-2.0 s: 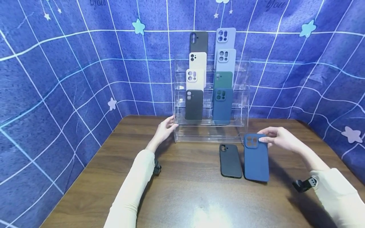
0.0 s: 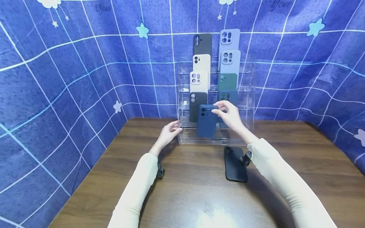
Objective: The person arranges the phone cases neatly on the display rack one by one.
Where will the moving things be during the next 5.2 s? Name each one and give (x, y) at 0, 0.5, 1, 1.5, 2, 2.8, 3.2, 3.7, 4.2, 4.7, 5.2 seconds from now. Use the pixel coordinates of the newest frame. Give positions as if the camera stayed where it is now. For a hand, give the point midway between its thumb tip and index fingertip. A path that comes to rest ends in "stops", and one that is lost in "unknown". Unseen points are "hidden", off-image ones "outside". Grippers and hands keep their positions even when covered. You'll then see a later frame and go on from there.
blue phone case: (207, 122) (201, 126) stops
right hand: (209, 108) (202, 111) (206, 113) (214, 122) (224, 132) (231, 145) (232, 151) (233, 151) (234, 155) (234, 161) (232, 152)

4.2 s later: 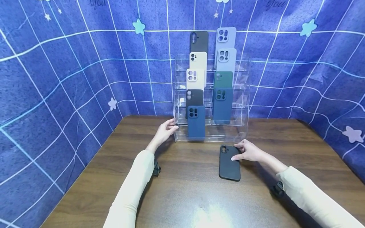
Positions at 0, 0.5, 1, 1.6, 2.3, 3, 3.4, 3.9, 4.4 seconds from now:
black phone case: (230, 163) (229, 166) (230, 166) (229, 156) (229, 134) (226, 120) (224, 123) stops
right hand: (229, 152) (229, 157) (227, 149) (228, 137) (233, 117) (230, 106) (227, 109) (231, 108) (242, 111)

